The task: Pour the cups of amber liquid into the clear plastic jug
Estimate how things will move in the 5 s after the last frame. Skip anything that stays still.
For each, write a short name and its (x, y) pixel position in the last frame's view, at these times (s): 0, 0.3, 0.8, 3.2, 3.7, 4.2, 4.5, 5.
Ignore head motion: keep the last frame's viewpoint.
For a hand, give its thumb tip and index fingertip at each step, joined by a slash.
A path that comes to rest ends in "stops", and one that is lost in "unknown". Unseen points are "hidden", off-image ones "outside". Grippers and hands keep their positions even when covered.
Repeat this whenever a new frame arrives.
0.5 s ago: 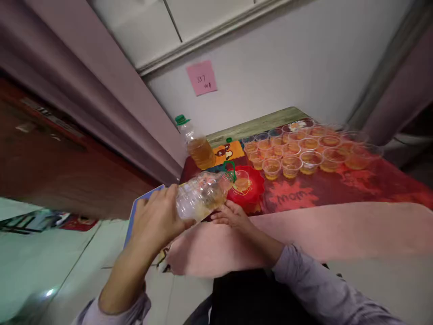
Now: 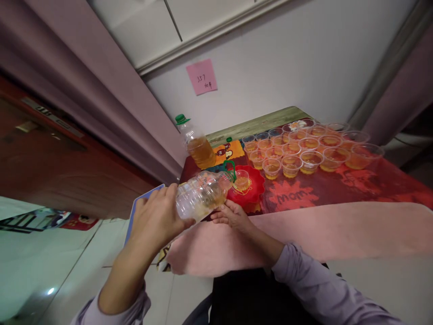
clear plastic jug with green handle: (201, 196) (201, 196) (201, 197) hidden (179, 205) (183, 204) (184, 202) (180, 188)
right hand: (218, 205)/(213, 205) (218, 205)/(213, 205) (217, 205)/(213, 205) (286, 224)/(287, 222) (286, 225)/(287, 223) (286, 226)/(286, 223) (284, 228)/(284, 225) (282, 229)/(280, 228)

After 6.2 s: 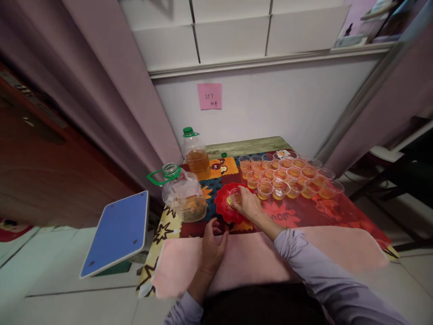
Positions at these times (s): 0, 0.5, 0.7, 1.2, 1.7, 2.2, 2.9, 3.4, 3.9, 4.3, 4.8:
clear plastic jug with green handle: (184, 196) (184, 196) (184, 196) (184, 196) (184, 196) (184, 196) (184, 196) (184, 196) (184, 196) (182, 187) (237, 186)
small clear plastic cup: (235, 198) (279, 203) (281, 208) stops
left hand: (225, 231)/(217, 219) (225, 229)/(216, 218) (225, 229)/(214, 216) (226, 212)/(224, 202) (240, 205)/(242, 205) (226, 179)/(210, 146) (221, 177)/(215, 145) (226, 223)/(225, 229) (209, 209)/(164, 208) (195, 196)/(170, 194) (245, 201)/(222, 186)
right hand: (233, 201)/(237, 187) (271, 207)/(278, 193) (275, 210)/(283, 198) (280, 200)/(281, 190) (230, 220)/(227, 213) (249, 178)/(255, 146) (261, 167)/(264, 140) (249, 220)/(247, 215) (251, 247)/(259, 258) (253, 245)/(259, 256) (253, 244)/(257, 252)

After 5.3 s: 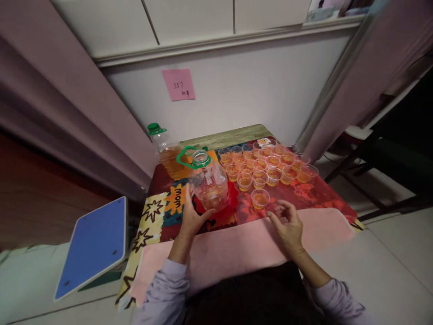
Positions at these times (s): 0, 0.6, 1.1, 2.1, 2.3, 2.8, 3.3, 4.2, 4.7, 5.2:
small clear plastic cup: (260, 200) (260, 192) (218, 140) (205, 141) (202, 143) (229, 142) (222, 240) stops
small clear plastic cup: (307, 173) (307, 173) (307, 173) (307, 173) (307, 173) (307, 173) (307, 173) (311, 169) (301, 166) (292, 161)
left hand: (215, 209)/(188, 184) (187, 240)/(170, 229) (191, 241)/(178, 229) (192, 240)/(181, 228) (191, 240)/(181, 229) (191, 244)/(180, 231) (232, 243)/(223, 227) (228, 241)/(218, 226) stops
right hand: (266, 212)/(275, 204) (251, 196)/(258, 187) (218, 153)/(216, 131) (218, 147)/(199, 127) (217, 146)/(193, 127) (225, 157)/(232, 124) (228, 254)/(223, 229) (303, 173)/(313, 167) (303, 172)/(301, 158) (301, 168)/(294, 159)

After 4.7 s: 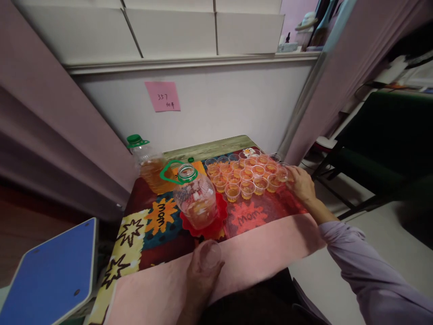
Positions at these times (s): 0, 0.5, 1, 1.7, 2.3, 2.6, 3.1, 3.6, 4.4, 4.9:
small clear plastic cup: (210, 256) (210, 257) (216, 256) (195, 259) (195, 259) (199, 259) stops
small clear plastic cup: (285, 175) (277, 171) (224, 244) (195, 257) (195, 257) (197, 259) stops
small clear plastic cup: (275, 182) (275, 182) (275, 182) (275, 185) (262, 175) (249, 166) (225, 161) (201, 156) (195, 155) (190, 158)
left hand: (219, 258)/(208, 243) (220, 259)/(208, 243) (225, 258)/(216, 244) (207, 256)/(193, 245) (208, 258)/(195, 246) (209, 261)/(198, 246) (210, 264)/(200, 246) stops
right hand: (287, 180)/(284, 167) (285, 177)/(278, 168) (226, 258)/(228, 225) (271, 186)/(282, 179) unknown

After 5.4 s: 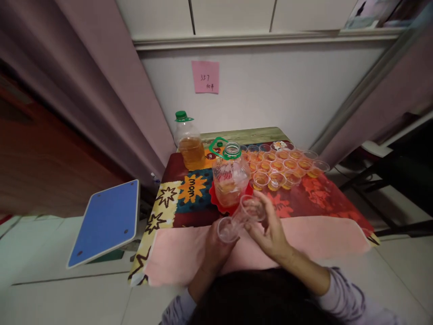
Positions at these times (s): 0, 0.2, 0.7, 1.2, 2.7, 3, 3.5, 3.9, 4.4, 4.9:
small clear plastic cup: (250, 210) (234, 227) (227, 228) (226, 228) (228, 229) hidden hidden hidden hidden hidden
small clear plastic cup: (291, 181) (291, 181) (291, 181) (295, 177) (252, 211) (227, 228) stops
small clear plastic cup: (275, 181) (275, 181) (275, 181) (275, 181) (275, 181) (275, 181) (277, 181) (282, 181) (271, 143) (249, 136)
right hand: (246, 222)/(254, 191) (235, 241)/(237, 211) (286, 189)/(300, 178) (288, 180)/(296, 175) (251, 220)/(258, 193) (229, 252)/(229, 215) (269, 185)/(280, 176) (273, 182)/(281, 177) (261, 152)/(269, 132) (244, 146)/(245, 126)

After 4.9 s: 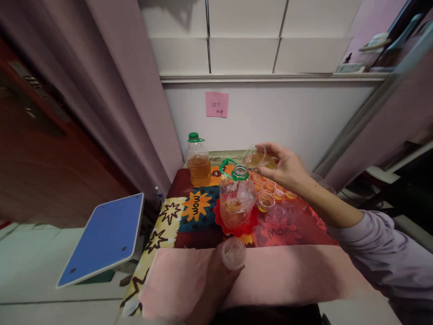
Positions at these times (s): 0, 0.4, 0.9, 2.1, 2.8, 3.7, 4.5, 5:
small clear plastic cup: (257, 159) (255, 157) (254, 156) (290, 184) (232, 250) (231, 249) (233, 251) (234, 251)
small clear plastic cup: (327, 191) (327, 191) (327, 191) (327, 191) (327, 191) (337, 193) (273, 197) (274, 191)
left hand: (237, 265)/(230, 242) (238, 266)/(230, 241) (237, 266)/(231, 242) (240, 264)/(231, 242) (239, 259)/(229, 243) (237, 256)/(227, 241) (238, 260)/(229, 243) (238, 262)/(229, 241)
right hand: (253, 168)/(253, 149) (256, 167)/(252, 147) (259, 163)/(248, 144) (275, 193)/(293, 163) (249, 261)/(252, 221) (328, 191)/(339, 194) (283, 201)/(278, 186) (280, 196)/(275, 184)

